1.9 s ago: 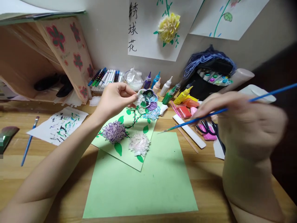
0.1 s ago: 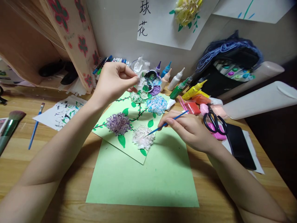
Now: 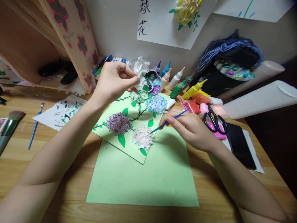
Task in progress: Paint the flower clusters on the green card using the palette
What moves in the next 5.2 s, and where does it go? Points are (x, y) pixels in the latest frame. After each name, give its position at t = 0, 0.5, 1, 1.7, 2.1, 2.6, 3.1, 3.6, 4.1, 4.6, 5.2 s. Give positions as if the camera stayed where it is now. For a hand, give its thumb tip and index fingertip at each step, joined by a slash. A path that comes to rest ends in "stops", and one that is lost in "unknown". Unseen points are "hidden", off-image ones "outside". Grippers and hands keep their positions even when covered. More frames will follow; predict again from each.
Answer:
small flower-shaped paint palette: (149, 84) (150, 84) (150, 84) (152, 93) (157, 97) (157, 97) (151, 94) (151, 94) stops
thin blue paintbrush: (167, 123) (172, 120) (171, 120) (220, 93) (195, 99) (199, 98) (176, 113) (171, 114) (172, 114) (172, 112) (172, 115)
left hand: (141, 80)/(138, 81) (141, 81)/(138, 81) (141, 82)/(138, 81) (146, 89)/(141, 90) (150, 91)/(146, 93) (149, 92)/(145, 92) (145, 90)/(141, 90) stops
right hand: (167, 119)/(161, 128) (171, 116)/(163, 126) (171, 117)/(161, 125) (227, 88)/(199, 96) (199, 95)/(180, 102) (211, 90)/(188, 100) (177, 107)/(165, 117) (173, 107)/(163, 119) (174, 107)/(163, 118) (171, 107)/(162, 119) (173, 108)/(164, 120)

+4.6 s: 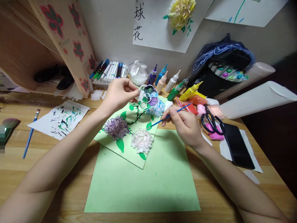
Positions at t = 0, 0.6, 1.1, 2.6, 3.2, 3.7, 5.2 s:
small flower-shaped paint palette: (148, 97) (147, 95) (153, 101) (146, 96) (146, 96) (150, 101) (149, 100)
thin blue paintbrush: (169, 116) (169, 119) (186, 109) (168, 121) (167, 122) (188, 110) (166, 126)
left hand: (141, 92)/(138, 93) (141, 92)/(137, 93) (145, 98)/(141, 98) (138, 93)/(135, 92) (138, 93)/(136, 92) (143, 98)/(140, 97) (140, 96)/(138, 96)
right hand: (168, 111)/(160, 122) (170, 112)/(162, 124) (191, 105)/(174, 113) (170, 117)/(161, 127) (170, 117)/(161, 128) (192, 106)/(174, 112) (166, 124)/(158, 133)

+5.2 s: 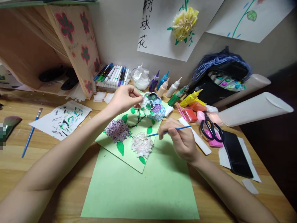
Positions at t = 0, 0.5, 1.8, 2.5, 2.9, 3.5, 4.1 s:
thin blue paintbrush: (168, 131) (165, 132) (165, 131) (183, 119) (185, 112) (163, 125) (167, 127)
right hand: (168, 129)/(159, 137) (167, 129)/(159, 137) (167, 132)/(157, 134) (187, 117)/(170, 118) (194, 106)/(178, 112) (167, 121)/(162, 125) (166, 125)/(161, 128)

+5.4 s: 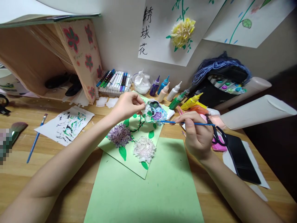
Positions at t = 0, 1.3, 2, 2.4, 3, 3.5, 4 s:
small flower-shaped paint palette: (153, 111) (132, 119) (130, 129) (130, 130) (130, 129) (130, 129) hidden
thin blue paintbrush: (184, 123) (185, 142) (183, 145) (180, 143) (177, 141) (178, 142) (182, 141)
left hand: (145, 108)/(143, 107) (126, 119)/(120, 114) (126, 131)/(122, 130) stops
right hand: (186, 120)/(175, 124) (194, 139)/(188, 141) (192, 143)/(186, 145) (188, 140)/(182, 142) (185, 139)/(180, 139) (185, 139)/(181, 140) (190, 138)/(187, 140)

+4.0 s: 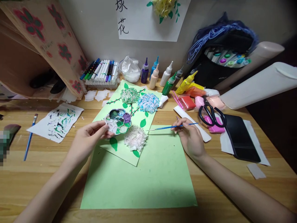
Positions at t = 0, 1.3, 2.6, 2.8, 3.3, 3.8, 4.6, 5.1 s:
small flower-shaped paint palette: hidden (121, 124) (143, 113) (143, 114) (145, 115) (134, 108) stops
right hand: (182, 123)/(178, 126) (180, 122)/(176, 126) (182, 133)/(170, 129) (181, 133)/(169, 132) (183, 125)/(173, 127) (184, 127)/(180, 132) (181, 128)/(177, 132) (184, 127)/(180, 132)

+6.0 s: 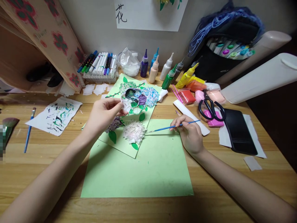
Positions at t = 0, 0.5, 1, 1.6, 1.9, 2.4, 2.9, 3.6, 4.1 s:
thin blue paintbrush: (173, 127) (173, 130) (173, 130) (174, 132) (175, 134) (177, 132) (177, 130) (174, 131) (174, 131)
right hand: (180, 121)/(176, 127) (181, 125)/(177, 130) (180, 126)/(176, 130) (182, 129)/(177, 134) (182, 131)/(176, 135) (187, 128)/(181, 133) (186, 127)/(180, 132) (183, 128)/(177, 132) (182, 128)/(177, 132)

